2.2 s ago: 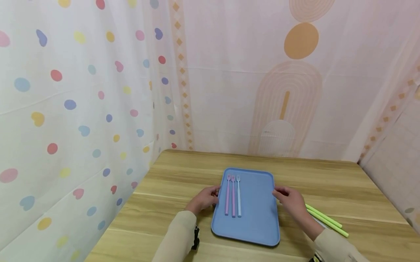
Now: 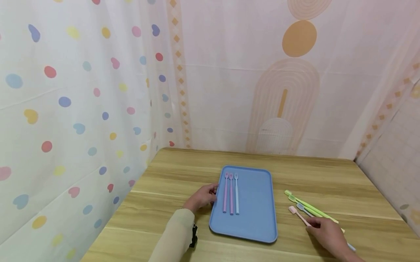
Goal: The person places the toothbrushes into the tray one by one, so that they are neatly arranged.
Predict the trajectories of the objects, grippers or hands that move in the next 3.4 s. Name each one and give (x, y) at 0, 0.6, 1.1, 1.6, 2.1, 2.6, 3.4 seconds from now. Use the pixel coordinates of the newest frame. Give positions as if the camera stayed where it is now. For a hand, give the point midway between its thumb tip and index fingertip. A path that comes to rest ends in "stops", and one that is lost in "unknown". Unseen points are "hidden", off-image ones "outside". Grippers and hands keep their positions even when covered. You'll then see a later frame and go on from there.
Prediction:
pink toothbrush: (309, 226) (307, 222) (298, 213) (288, 205) (274, 194) (259, 191) (249, 191)
right hand: (294, 222) (288, 210) (280, 201) (272, 195) (260, 185) (247, 183) (237, 182)

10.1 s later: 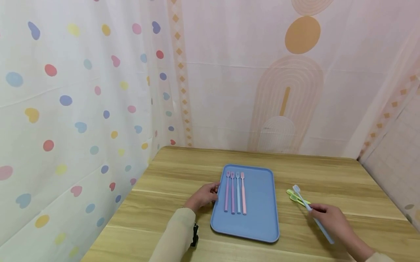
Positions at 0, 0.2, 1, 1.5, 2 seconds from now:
light blue toothbrush: (313, 214) (306, 208) (276, 192) (265, 189) (260, 189)
right hand: (297, 206) (291, 201) (263, 186) (253, 184) (248, 184)

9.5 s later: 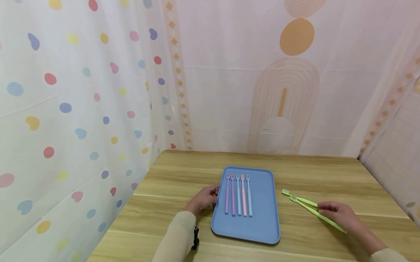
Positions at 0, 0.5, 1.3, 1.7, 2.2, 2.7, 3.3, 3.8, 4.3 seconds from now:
lime green toothbrush: (318, 215) (317, 215) (315, 214) (314, 211) (304, 204) (294, 200) (281, 194) (271, 192) (266, 193)
right hand: (307, 206) (303, 208) (300, 209) (298, 204) (288, 197) (280, 193) (268, 188) (259, 187) (254, 188)

